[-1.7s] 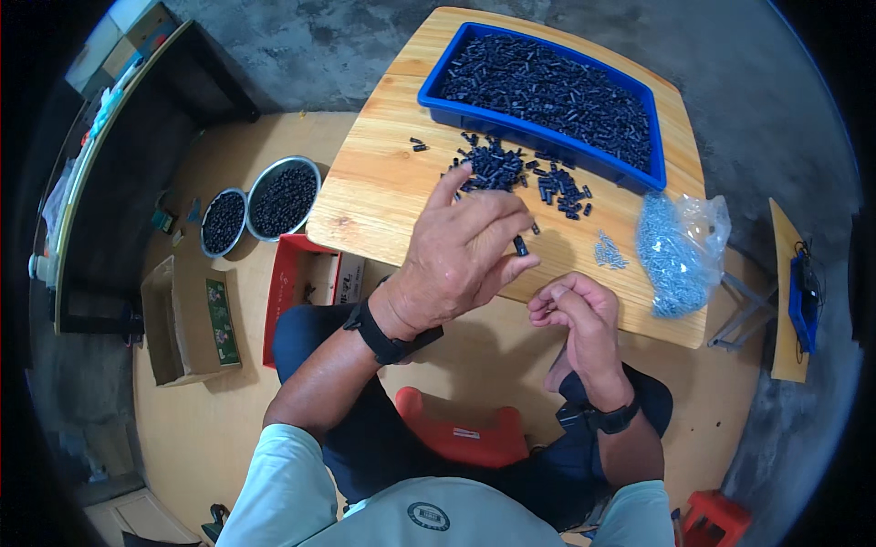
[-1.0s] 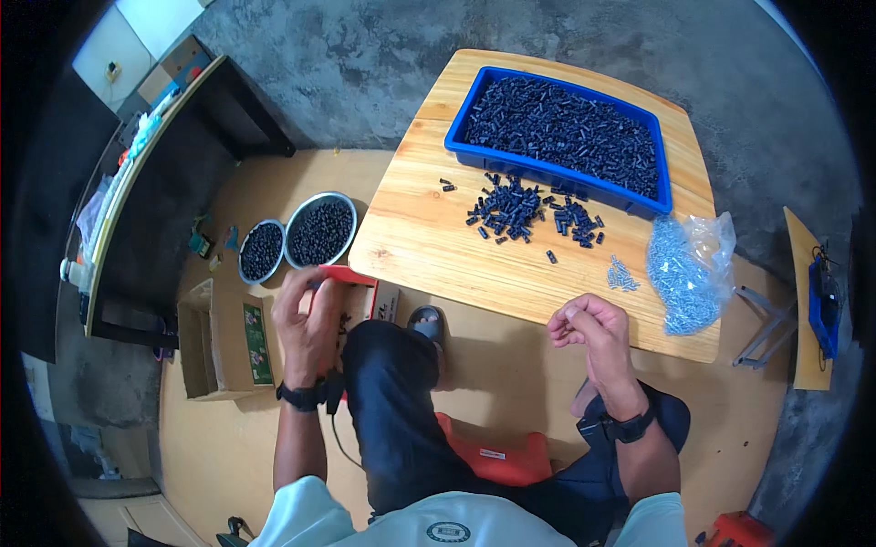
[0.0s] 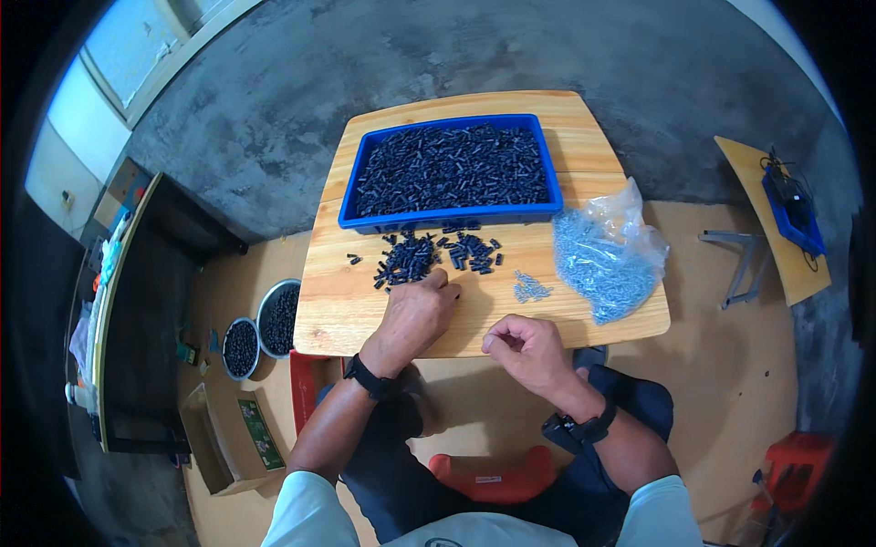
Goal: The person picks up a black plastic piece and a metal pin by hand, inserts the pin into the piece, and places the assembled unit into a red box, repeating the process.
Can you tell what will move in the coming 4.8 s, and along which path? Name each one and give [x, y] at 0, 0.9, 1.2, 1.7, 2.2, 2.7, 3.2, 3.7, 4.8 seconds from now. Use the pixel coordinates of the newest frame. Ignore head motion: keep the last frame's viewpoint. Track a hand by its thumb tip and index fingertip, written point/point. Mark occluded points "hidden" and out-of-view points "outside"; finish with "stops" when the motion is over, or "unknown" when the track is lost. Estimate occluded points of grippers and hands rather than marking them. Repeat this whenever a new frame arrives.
black plastic sleeve piece: [456, 297] [505, 330] [511, 337] [520, 348] [561, 312] [558, 316] [550, 318] [551, 315] [521, 342]
left hand: [451, 300]/[453, 290] [500, 338]/[499, 331] [510, 350]/[507, 341] [524, 357]/[523, 339] [531, 307]/[533, 299] [526, 314]/[526, 309] [516, 340]/[516, 337] [510, 356]/[515, 347] [507, 334]/[516, 332]
right hand: [488, 340]/[490, 343] [510, 341]/[508, 326] [519, 341]/[507, 345] [528, 345]/[518, 353] [559, 319]/[559, 316] [556, 323]/[557, 321] [549, 324]/[549, 323] [549, 322]/[549, 321] [519, 348]/[524, 340]

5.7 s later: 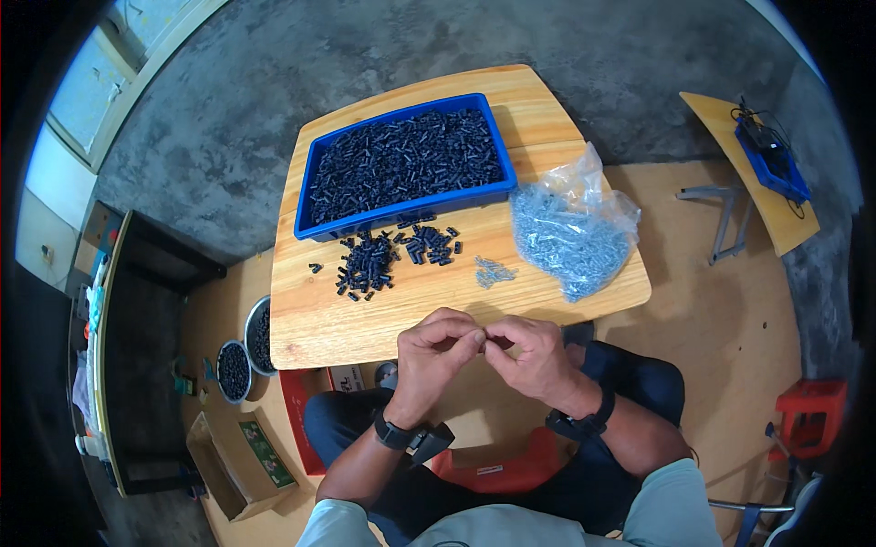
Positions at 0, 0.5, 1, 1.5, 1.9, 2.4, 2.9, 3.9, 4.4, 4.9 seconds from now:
black plastic sleeve piece: [489, 338] [465, 335] [444, 332] [449, 340] [451, 341] [446, 334] [437, 326] [435, 327] [453, 319] [456, 318]
small metal pin: [485, 335] [463, 333] [442, 331] [448, 339] [449, 340] [442, 333] [436, 326] [434, 328] [452, 318] hidden
black plastic plunger piece: [370, 295] [370, 295] [370, 295] [370, 295] [370, 295] [370, 295] [373, 294] [426, 325] [443, 314] [447, 309]
left hand: [481, 339]/[481, 335] [458, 331]/[459, 330] [441, 343]/[446, 327] [456, 352]/[453, 332] [458, 352]/[452, 330] [447, 349]/[439, 322] [372, 302]/[368, 295] [418, 333]/[419, 325] [442, 325]/[445, 308] [442, 317]/[448, 302]
right hand: [485, 344]/[487, 335] [469, 346]/[468, 335] [453, 332]/[445, 333] [456, 341]/[449, 341] [458, 340]/[451, 340] [451, 337]/[444, 336] [438, 335]/[438, 326] [439, 337]/[436, 326] [457, 327]/[455, 319] [458, 328]/[460, 315]

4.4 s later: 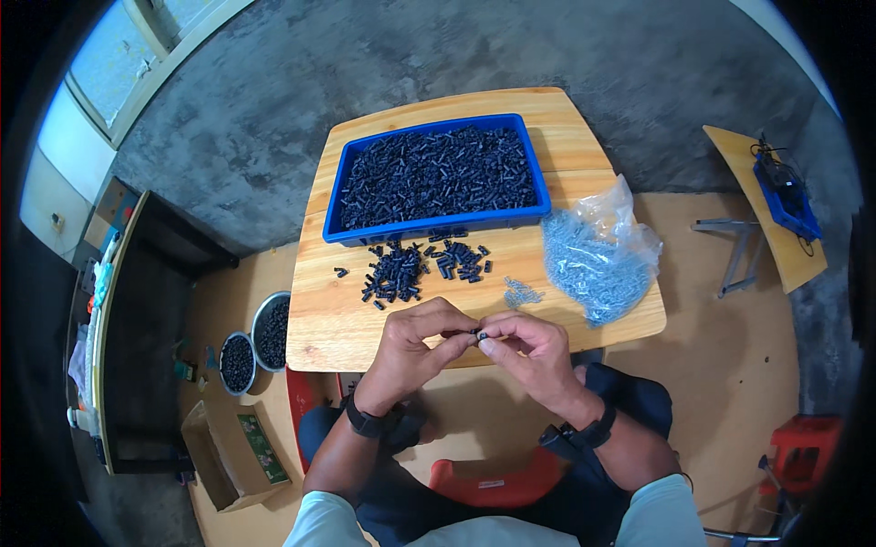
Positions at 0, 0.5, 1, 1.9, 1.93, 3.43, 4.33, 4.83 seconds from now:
left hand: [471, 341]/[476, 325] [472, 333]/[479, 320] [473, 336]/[481, 323] [472, 338]/[478, 326] [472, 338]/[478, 326] [470, 342]/[476, 334] [473, 351]/[479, 336] [489, 358]/[485, 324]

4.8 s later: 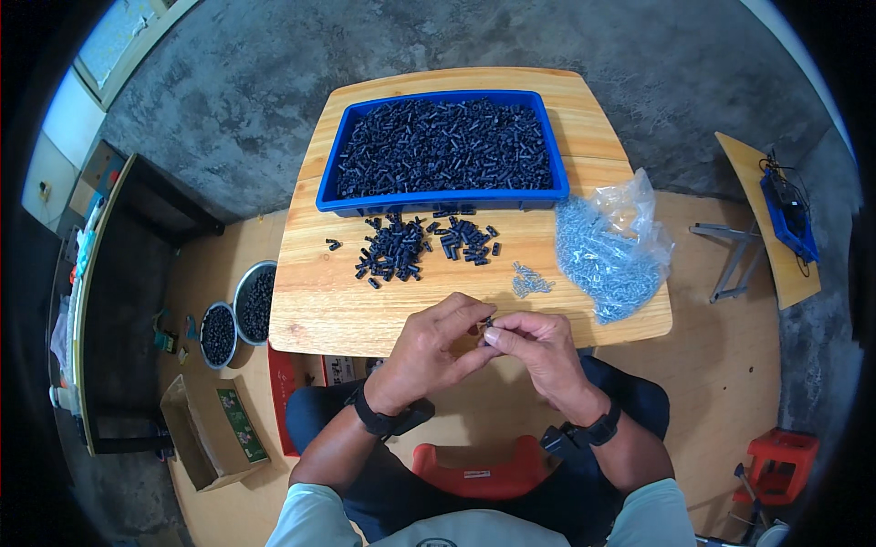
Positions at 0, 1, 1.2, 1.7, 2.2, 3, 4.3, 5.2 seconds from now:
black plastic sleeve piece: [489, 324] hidden hidden [483, 334] [482, 337] hidden [485, 348] [484, 344]
black plastic plunger piece: [489, 320] hidden hidden [481, 330] [479, 333] hidden [483, 339] [481, 336]
left hand: [493, 349]/[492, 312] [484, 345]/[488, 324] [478, 332]/[483, 325] [472, 323]/[480, 322] [471, 320]/[481, 322] [482, 332]/[487, 325] [478, 343]/[487, 334] [473, 339]/[481, 328]
right hand: [492, 334]/[483, 331] [486, 345]/[488, 339] [483, 345]/[484, 333] [483, 345]/[483, 334] [481, 349]/[482, 337] [488, 342]/[485, 334] [487, 356]/[477, 345] [490, 352]/[481, 340]

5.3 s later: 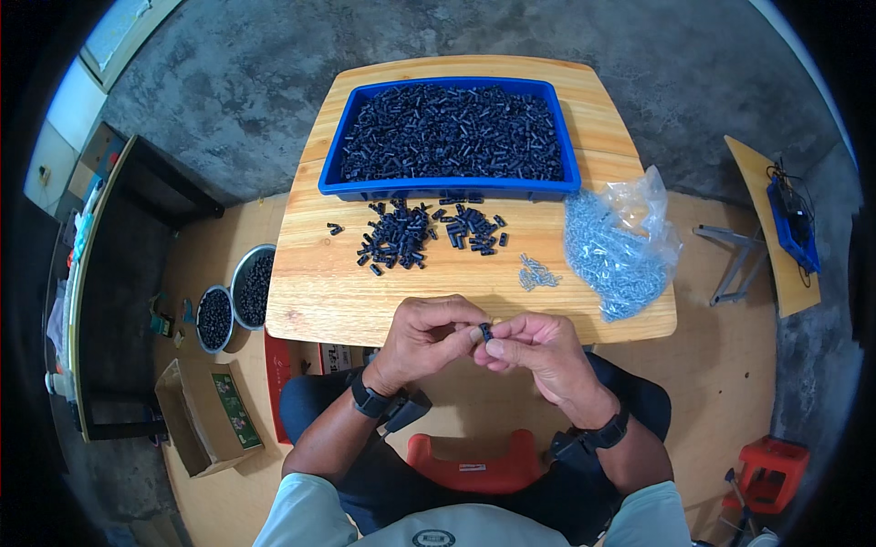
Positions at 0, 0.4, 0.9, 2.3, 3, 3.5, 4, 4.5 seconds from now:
left hand: [475, 333]/[486, 320] [476, 332]/[486, 311] [491, 346]/[488, 312] [494, 349]/[496, 321] [486, 340]/[495, 310] [483, 332]/[494, 320] stops
right hand: [493, 345]/[486, 334] [495, 338]/[491, 327] [498, 336]/[497, 326] [497, 338]/[492, 331] [500, 333]/[492, 329] [504, 332]/[492, 332] stops

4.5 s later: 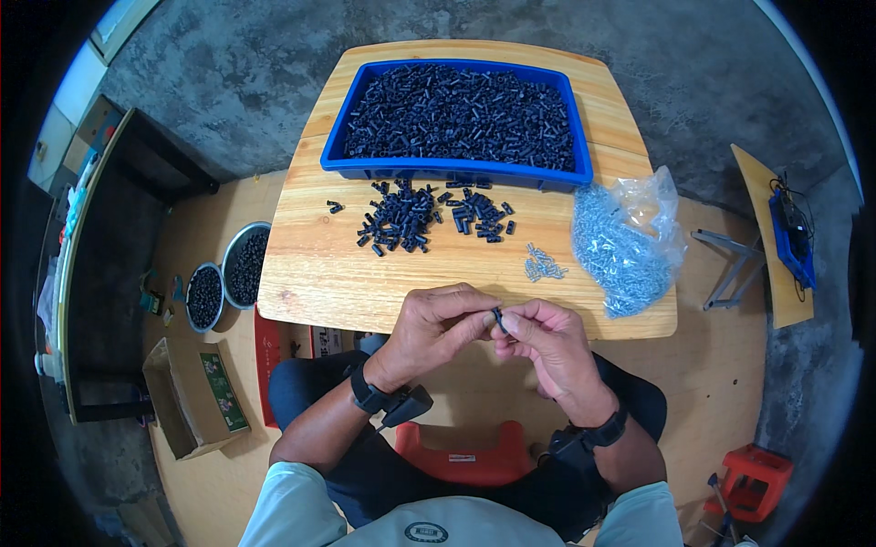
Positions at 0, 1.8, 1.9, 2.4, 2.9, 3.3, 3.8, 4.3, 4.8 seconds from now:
black plastic sleeve piece: [501, 324] [496, 327] [492, 331] [497, 331] [495, 326] [495, 325] [496, 323] [489, 338] [497, 335]
left hand: [491, 322]/[499, 302] [496, 345]/[503, 312] [493, 351]/[503, 316] [502, 346]/[505, 316] [496, 347]/[504, 318] [487, 330]/[490, 328] [495, 346]/[504, 314] stops
right hand: [510, 319]/[501, 317] [499, 337]/[491, 336] [496, 339]/[490, 340] [502, 334]/[492, 332] [497, 335]/[495, 327] [493, 340]/[493, 329] [501, 331]/[490, 328] [498, 338]/[487, 336] [504, 331]/[490, 334]

